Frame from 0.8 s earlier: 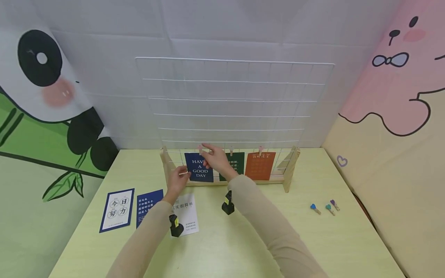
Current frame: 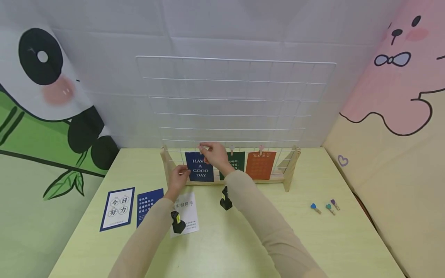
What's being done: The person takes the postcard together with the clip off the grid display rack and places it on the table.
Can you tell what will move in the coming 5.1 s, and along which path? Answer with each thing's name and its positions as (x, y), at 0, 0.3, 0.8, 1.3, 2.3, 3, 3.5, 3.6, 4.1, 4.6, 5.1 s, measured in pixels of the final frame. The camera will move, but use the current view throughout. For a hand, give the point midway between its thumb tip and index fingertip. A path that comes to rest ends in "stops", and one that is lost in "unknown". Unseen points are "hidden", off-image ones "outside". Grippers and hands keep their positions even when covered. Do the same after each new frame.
blue "Have a Good Day" postcard: (200, 167) (200, 167) (200, 168) (200, 169) (200, 174) (206, 180) (208, 182) (209, 183) (212, 189) (213, 194) (214, 198)
pink wooden clip: (201, 149) (201, 149) (201, 150) (202, 150) (206, 154) (217, 161) (224, 166) (225, 167) (232, 172) (238, 174) (246, 176)
left hand: (183, 168) (184, 169) (184, 170) (184, 171) (183, 178) (189, 183) (192, 186) (192, 186) (194, 191) (196, 196) (197, 199)
right hand: (193, 146) (194, 147) (193, 146) (193, 146) (198, 151) (210, 158) (216, 163) (218, 165) (225, 169) (231, 172) (240, 174)

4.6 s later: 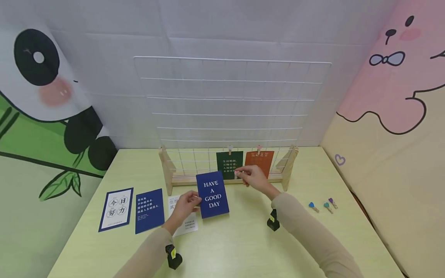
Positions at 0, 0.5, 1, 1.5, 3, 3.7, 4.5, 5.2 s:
blue "Have a Good Day" postcard: (212, 195) (213, 198) (214, 203) (214, 206) stops
pink wooden clip: (236, 174) (244, 176) (258, 179) (273, 185) (299, 203) stops
left hand: (195, 197) (196, 200) (197, 204) (196, 207) (195, 208) (193, 207) (193, 193) (196, 181)
right hand: (229, 172) (238, 174) (251, 177) (265, 182) (291, 200) (292, 201) (287, 184) (264, 169)

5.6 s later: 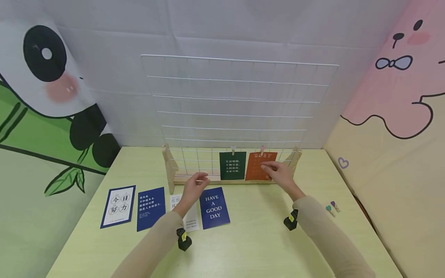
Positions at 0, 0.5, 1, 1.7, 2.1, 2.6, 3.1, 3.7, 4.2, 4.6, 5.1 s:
left hand: (203, 177) (206, 174) (210, 172) (211, 169) (212, 168) (213, 166) (217, 165) (217, 164) (216, 164) (216, 167) (216, 171)
right hand: (255, 165) (247, 163) (241, 160) (234, 154) (231, 150) (228, 147) stops

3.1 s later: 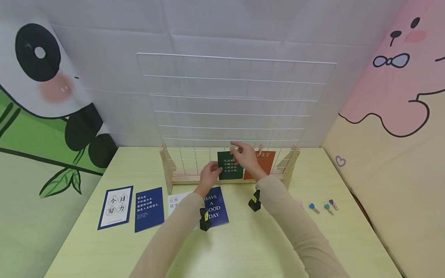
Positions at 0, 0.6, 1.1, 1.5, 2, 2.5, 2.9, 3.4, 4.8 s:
dark green postcard: (230, 165) (230, 166) (231, 168) (230, 170) (229, 172) (232, 178) (234, 183) (237, 189) (239, 202)
white wooden clip: (232, 149) (231, 149) (231, 148) (232, 149) (234, 149) (238, 152) (240, 155) (244, 160) (268, 176)
left hand: (215, 165) (215, 164) (215, 164) (214, 167) (214, 170) (216, 175) (218, 180) (220, 185) (222, 197)
right hand: (224, 144) (224, 145) (224, 145) (225, 145) (227, 145) (230, 148) (233, 151) (237, 156) (260, 174)

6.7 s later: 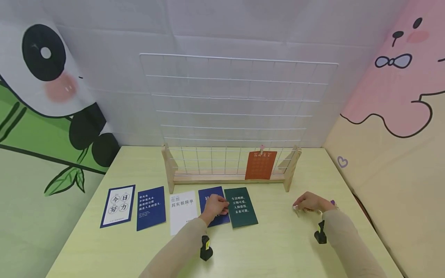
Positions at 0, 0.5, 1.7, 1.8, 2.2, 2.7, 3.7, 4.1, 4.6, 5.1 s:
left hand: (221, 201) (219, 199) (220, 178) (221, 176) (225, 174) (230, 169) (238, 165) (240, 162) stops
right hand: (289, 207) (290, 206) (276, 170) (274, 168) (269, 161) (264, 156) (256, 146) stops

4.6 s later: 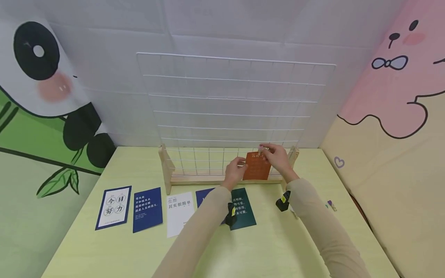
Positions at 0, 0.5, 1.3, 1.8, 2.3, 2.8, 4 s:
orange postcard: (257, 166) (257, 166) (258, 168) (258, 170) (256, 173) (260, 180) (265, 204)
pink wooden clip: (260, 150) (260, 149) (260, 150) (261, 150) (261, 148) (265, 151) (281, 180)
left hand: (241, 162) (241, 162) (242, 162) (241, 163) (239, 166) (241, 173) (245, 195)
right hand: (253, 147) (253, 147) (253, 147) (255, 147) (255, 146) (258, 149) (274, 178)

